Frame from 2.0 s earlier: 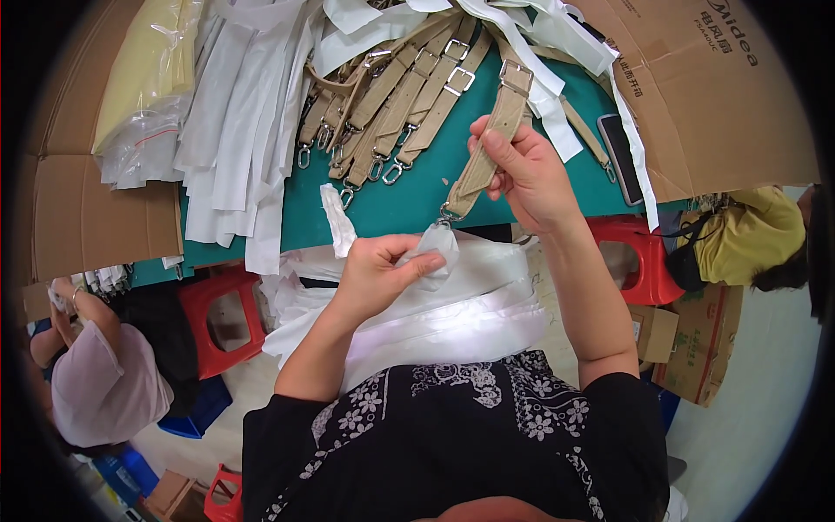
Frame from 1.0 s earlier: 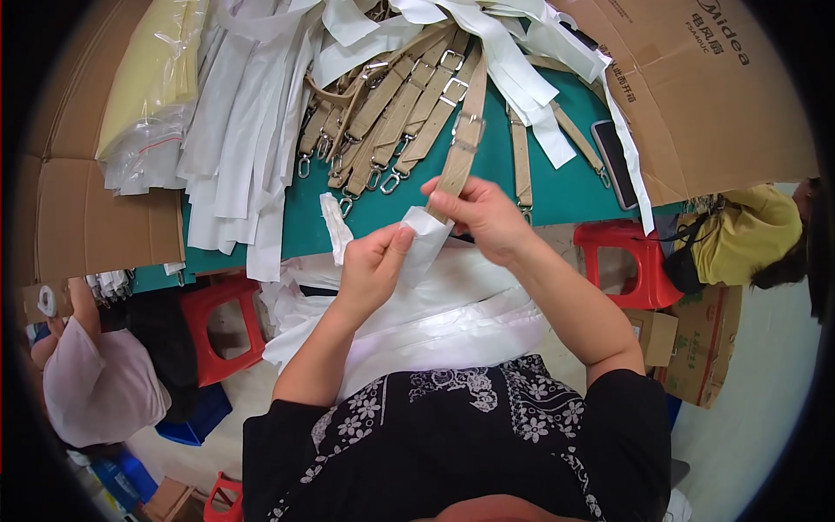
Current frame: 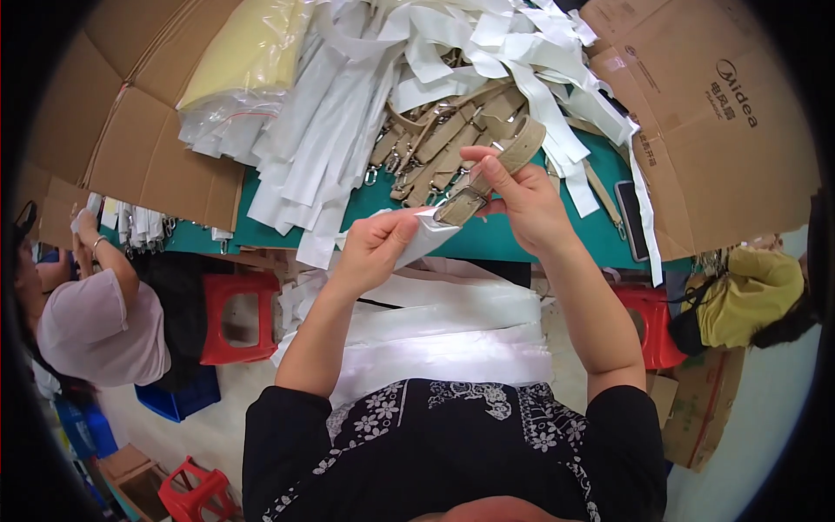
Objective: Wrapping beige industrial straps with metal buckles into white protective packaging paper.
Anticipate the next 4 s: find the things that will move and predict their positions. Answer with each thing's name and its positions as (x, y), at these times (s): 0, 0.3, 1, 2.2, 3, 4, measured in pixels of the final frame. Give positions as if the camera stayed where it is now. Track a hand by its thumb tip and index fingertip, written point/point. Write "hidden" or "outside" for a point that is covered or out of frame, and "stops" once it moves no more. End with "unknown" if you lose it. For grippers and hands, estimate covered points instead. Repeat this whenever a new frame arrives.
beige strap with metal buckles: (519, 147) (513, 158) (484, 171) (498, 198) (450, 199) (431, 196)
white protective paper sleeve: (425, 238) (421, 264) (438, 246) (412, 274) (326, 279) (346, 265)
left hand: (416, 220)/(430, 212) (420, 237)/(425, 224) (440, 224)/(438, 217) (417, 248)/(419, 249) (321, 252)/(323, 260) (323, 239)/(335, 242)
right hand: (484, 157)/(458, 160) (485, 178)/(459, 180) (446, 212)/(430, 209) (463, 223)/(449, 201) (481, 159)/(460, 153) (463, 153)/(439, 145)

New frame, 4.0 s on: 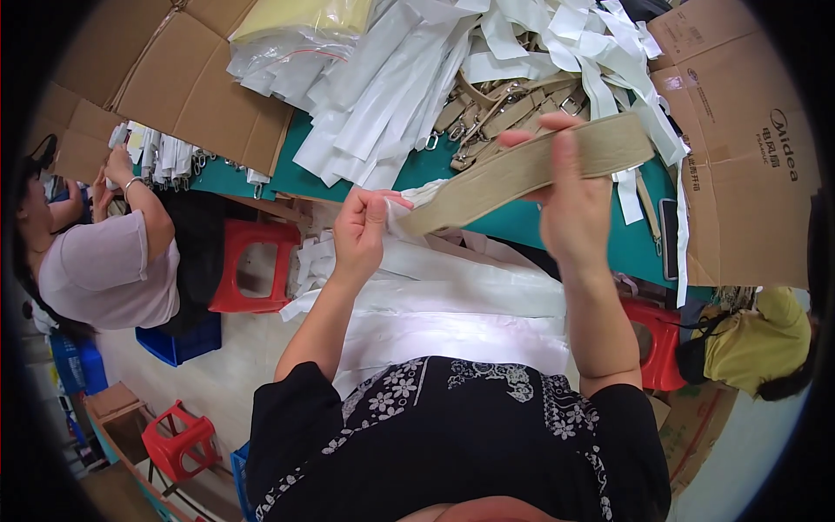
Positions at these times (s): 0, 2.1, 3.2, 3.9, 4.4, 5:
beige strap with metal buckles: (515, 172) (503, 216) (606, 255) hidden hidden hidden
white protective paper sleeve: (398, 228) (418, 251) (514, 271) (500, 294) (528, 297) (509, 299)
left hand: (378, 197)/(388, 203) (407, 229)/(406, 230) (409, 290)/(405, 271) (433, 298)/(429, 288) (476, 291)/(471, 270) (479, 277)/(493, 263)
right hand: (559, 137)/(530, 123) (567, 181)/(545, 164) (584, 247)/(580, 235) (595, 320)/(599, 308) (520, 327)/(525, 313) (541, 302)/(550, 298)

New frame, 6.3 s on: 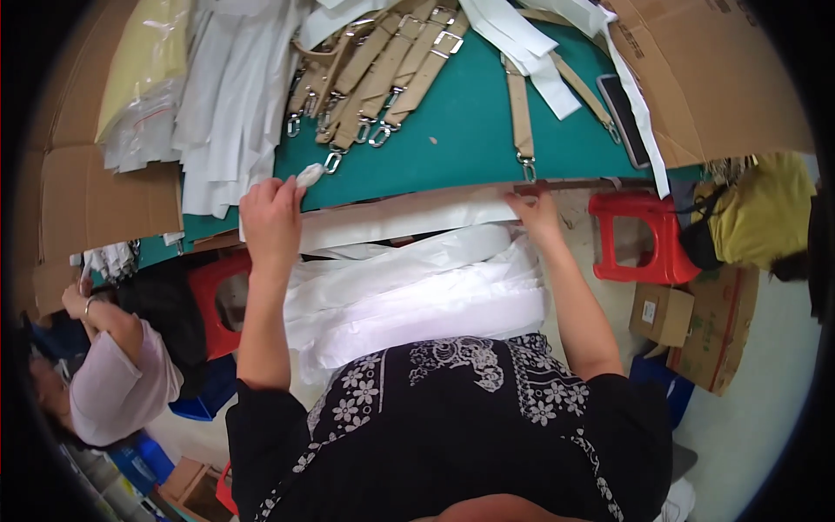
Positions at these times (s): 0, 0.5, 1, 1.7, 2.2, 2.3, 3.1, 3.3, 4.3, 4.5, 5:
beige strap with metal buckles: hidden hidden hidden (421, 93) (447, 54) (463, 84) (534, 98) (502, 92) (441, 100) (450, 104) (433, 133)
white protective paper sleeve: (254, 196) (265, 215) (455, 217) (446, 209) (417, 221) (418, 224) (421, 219) (422, 222) (415, 216) (410, 210) (373, 228)
left hand: (302, 194)/(292, 181) (299, 184)/(288, 184) (398, 215)/(385, 171) (449, 215)/(444, 217) (413, 231)/(415, 227) (414, 230)/(416, 225) (416, 226)/(418, 223) (415, 228)/(419, 226) (398, 206)/(417, 209) (397, 209)/(416, 214) (359, 230)/(364, 220)
right hand: (508, 196)/(521, 186) (503, 207)/(504, 207) (514, 229)/(512, 223) (365, 58)/(405, 63) (434, 59)/(434, 34) (455, 87)/(447, 58) (483, 160)/(480, 113) (456, 170)/(446, 130) (425, 160)/(395, 137) (434, 159)/(407, 137) (460, 70)/(412, 64)

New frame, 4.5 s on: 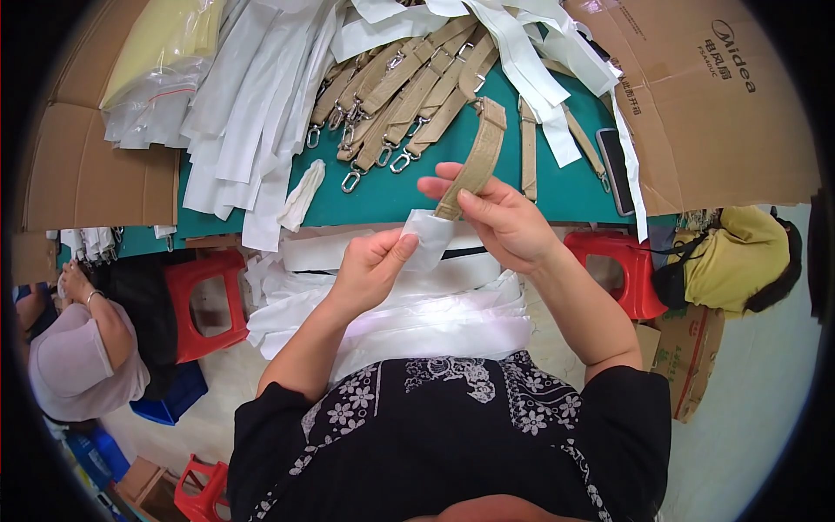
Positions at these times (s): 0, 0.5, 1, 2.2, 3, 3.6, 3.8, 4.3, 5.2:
beige strap with metal buckles: (483, 146) (459, 169) (358, 150) (400, 135) (383, 96) (379, 117) (348, 107) (376, 56) (124, 98)
white protective paper sleeve: (425, 239) (390, 249) (314, 220) (332, 231) (336, 190) (303, 222) (302, 234) (303, 211) (224, 216)
left hand: (414, 237)/(428, 243) (374, 253)/(377, 244) (293, 215)/(310, 216) (323, 219)/(332, 196) (321, 171)/(320, 176) (272, 207)/(272, 208) (272, 203)/(277, 205) (271, 176)/(271, 180) (147, 184)/(159, 192)
right hand: (462, 196)/(436, 170) (493, 114)/(451, 100) (439, 66)/(375, 91) (466, 45)/(427, 63) (333, 151)/(299, 139) (459, 33)/(412, 29) (395, 21)/(334, 39) outside (75, 141)/(83, 148)

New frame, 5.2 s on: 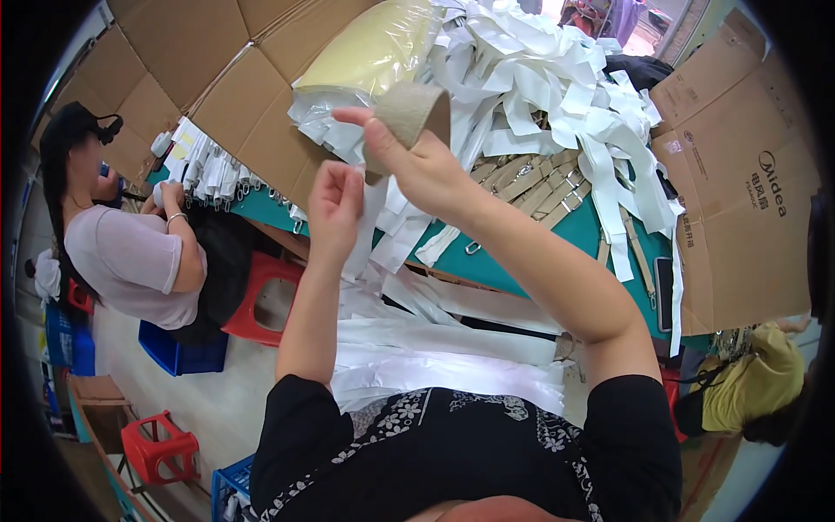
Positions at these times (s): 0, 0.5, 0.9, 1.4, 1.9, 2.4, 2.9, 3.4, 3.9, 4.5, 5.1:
beige strap with metal buckles: (411, 111) (413, 148) (443, 130) (410, 137) (417, 193) (450, 209) (666, 383) hidden hidden hidden hidden
white protective paper sleeve: (365, 228) (374, 252) (366, 252) (370, 249) (400, 243) (402, 253) (505, 385) (467, 375) stops
beige strap with metal buckles: (561, 211) (561, 211) (561, 211) (561, 211) (561, 211) (561, 211) (561, 211) (561, 211) (561, 211) (561, 211) (546, 222)
white protective paper sleeve: hidden hidden hidden hidden hidden hidden hidden hidden (416, 218) (544, 347) (495, 278)
left hand: (353, 169)/(356, 180) (356, 185)/(363, 181) (346, 207)/(351, 208) (344, 212)/(350, 217) (379, 206)/(382, 209) (385, 229)/(393, 204) (372, 369)/(369, 357) (429, 273)/(426, 253) (425, 259)/(429, 245) (535, 342)/(550, 328) (487, 280)/(485, 279)
right hand: (377, 108)/(343, 111) (364, 201)/(359, 162) (469, 82)/(431, 85) (360, 183)/(339, 183) (400, 181)/(379, 184) (428, 209)/(406, 228) (663, 378)/(655, 378) (596, 372)/(598, 371) (569, 341)/(571, 337) (562, 351)/(567, 347) (531, 189)/(552, 199)

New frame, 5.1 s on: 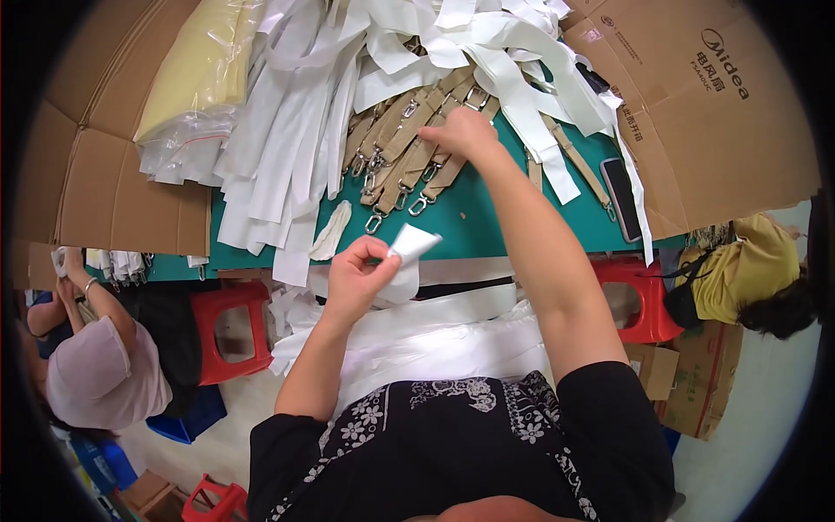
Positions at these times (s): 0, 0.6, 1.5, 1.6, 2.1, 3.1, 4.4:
beige strap with metal buckles: (453, 163) (494, 184) (481, 168) (481, 167) (463, 169) (452, 154) (504, 83)
white protective paper sleeve: (407, 254) (427, 275) (418, 273) (418, 273) (426, 251) (408, 244) (328, 261)
left hand: (398, 260)/(397, 259) (412, 271)/(413, 273) (413, 276)/(410, 270) (412, 276)/(409, 270) (412, 231)/(419, 229) (411, 223)/(411, 223) (334, 248)/(333, 238)
right hand: (424, 132)/(454, 134) (504, 179)/(484, 179) (475, 175)/(461, 169) (474, 175)/(461, 168) (444, 198)/(435, 192) (429, 198)/(410, 203) outside

